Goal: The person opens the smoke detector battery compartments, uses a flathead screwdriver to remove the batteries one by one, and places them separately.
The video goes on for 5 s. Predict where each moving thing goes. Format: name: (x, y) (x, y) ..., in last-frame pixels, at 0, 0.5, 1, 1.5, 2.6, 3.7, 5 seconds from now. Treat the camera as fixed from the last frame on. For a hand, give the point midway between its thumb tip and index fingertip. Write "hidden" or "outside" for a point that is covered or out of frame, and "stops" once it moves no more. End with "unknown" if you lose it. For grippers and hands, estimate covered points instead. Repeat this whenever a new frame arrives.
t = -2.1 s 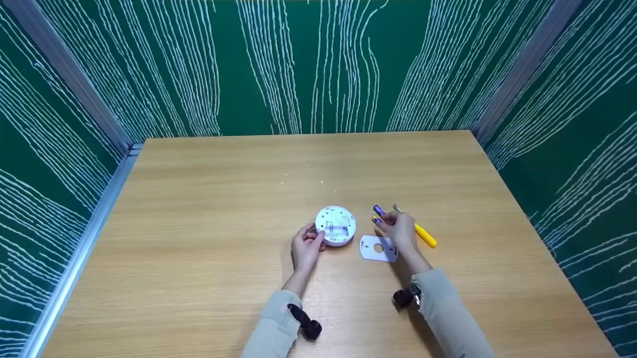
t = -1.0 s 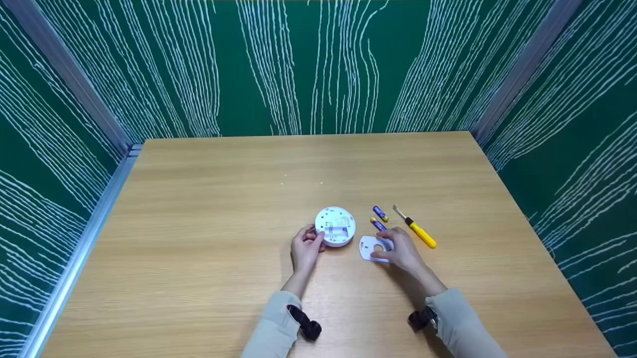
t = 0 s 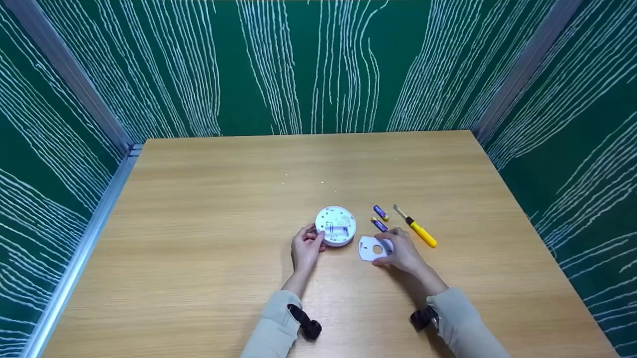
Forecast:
white battery cover plate with center hole: (375, 249) (376, 250) (376, 251) (376, 251) (373, 248) (366, 239) (347, 224)
left hand: (333, 226) (332, 227) (333, 226) (331, 226) (329, 217) (333, 207) (329, 221)
right hand: (387, 247) (387, 249) (387, 251) (388, 250) (384, 248) (378, 240) (360, 222)

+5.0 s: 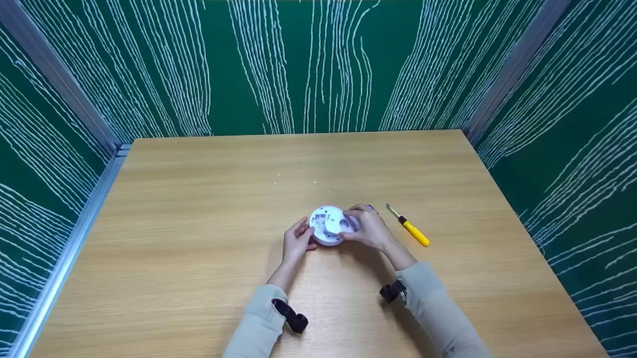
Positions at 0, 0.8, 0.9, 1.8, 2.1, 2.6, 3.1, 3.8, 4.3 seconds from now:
white battery cover plate with center hole: (340, 224) (331, 224) stops
right hand: (353, 222) (343, 223) (343, 224) (339, 224) (341, 223) (348, 211) (354, 206) stops

